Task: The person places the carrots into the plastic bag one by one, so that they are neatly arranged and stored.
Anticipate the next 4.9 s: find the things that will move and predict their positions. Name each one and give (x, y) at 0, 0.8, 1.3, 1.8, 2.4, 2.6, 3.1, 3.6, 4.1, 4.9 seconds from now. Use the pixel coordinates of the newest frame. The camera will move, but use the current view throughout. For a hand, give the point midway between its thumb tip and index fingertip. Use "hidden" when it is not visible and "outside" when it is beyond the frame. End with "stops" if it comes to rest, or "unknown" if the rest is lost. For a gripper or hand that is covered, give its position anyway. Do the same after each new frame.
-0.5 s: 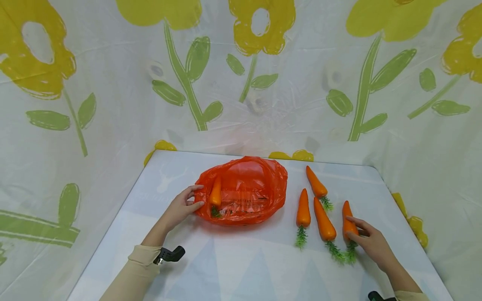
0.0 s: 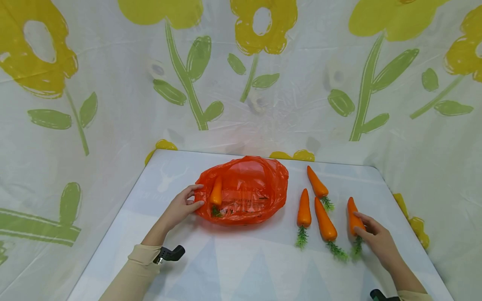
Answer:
orange toy carrot with green leaves: (354, 220) (353, 213) (347, 212) (341, 212) (336, 212) (333, 212) (328, 213) (322, 212) (316, 210) (309, 207)
right hand: (353, 220) (354, 213) (348, 213) (343, 214) (337, 214) (335, 214) (328, 213) (322, 212) (317, 212) (310, 211)

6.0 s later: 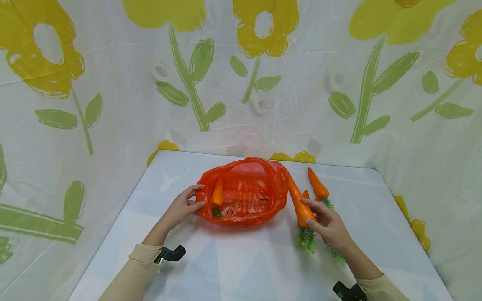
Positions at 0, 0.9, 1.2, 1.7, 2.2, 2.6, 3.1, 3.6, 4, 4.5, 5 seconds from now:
orange toy carrot with green leaves: (300, 205) (283, 208) (277, 206) (270, 204) (265, 200) (261, 196) (257, 192) (252, 187) (249, 184) (246, 183) (242, 184)
right hand: (303, 210) (283, 212) (278, 211) (269, 208) (263, 202) (258, 197) (253, 191) (248, 186) (245, 182) (242, 181) (237, 184)

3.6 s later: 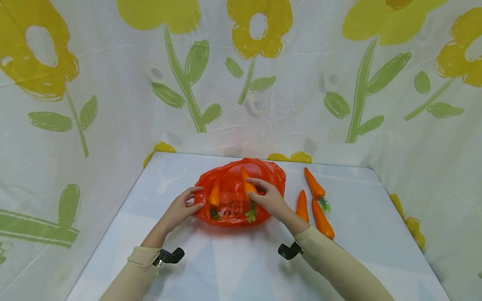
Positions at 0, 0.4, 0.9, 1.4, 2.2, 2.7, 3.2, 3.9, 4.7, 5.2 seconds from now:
orange toy carrot with green leaves: (249, 187) (246, 184) (243, 184) (239, 185) (231, 192) (227, 195) stops
right hand: (245, 187) (242, 183) (238, 182) (234, 184) (226, 191) (222, 193) (220, 195) (220, 196) (224, 195) (227, 195)

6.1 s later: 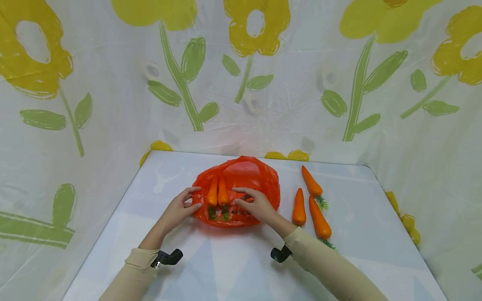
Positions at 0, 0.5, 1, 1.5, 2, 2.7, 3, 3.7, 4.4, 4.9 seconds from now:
right hand: (232, 196) (236, 197) (244, 197) (254, 200) (262, 203) (270, 204) (273, 205) (286, 205) (300, 208) (307, 210)

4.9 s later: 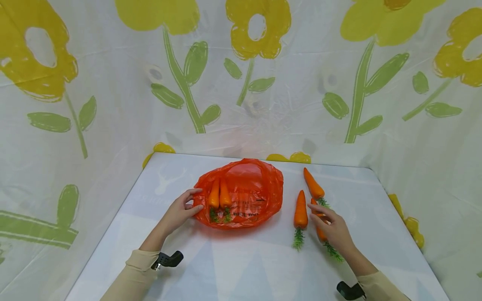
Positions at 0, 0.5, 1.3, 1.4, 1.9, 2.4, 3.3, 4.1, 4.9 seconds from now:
large orange toy carrot with green leaves: (320, 228) (320, 228) (321, 224) (321, 224) (320, 224) (320, 223) (321, 220) (318, 218) (316, 215)
right hand: (309, 212) (316, 215) (317, 223) (316, 224) (315, 225) (315, 224) (317, 221) (316, 219) (314, 218)

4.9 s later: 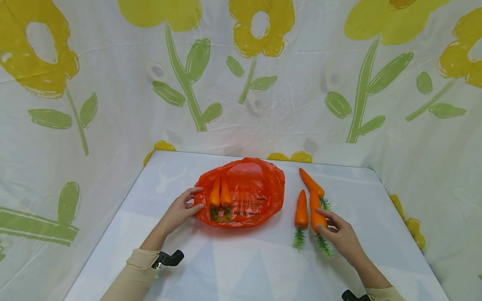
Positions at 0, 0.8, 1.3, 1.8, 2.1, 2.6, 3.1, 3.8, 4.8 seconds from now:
large orange toy carrot with green leaves: (317, 215) (315, 212) (311, 208) (307, 206) (304, 204) (297, 204) (289, 204) (281, 205) (267, 202)
right hand: (315, 218) (313, 214) (310, 212) (307, 211) (304, 210) (298, 210) (289, 211) (281, 211) (265, 206)

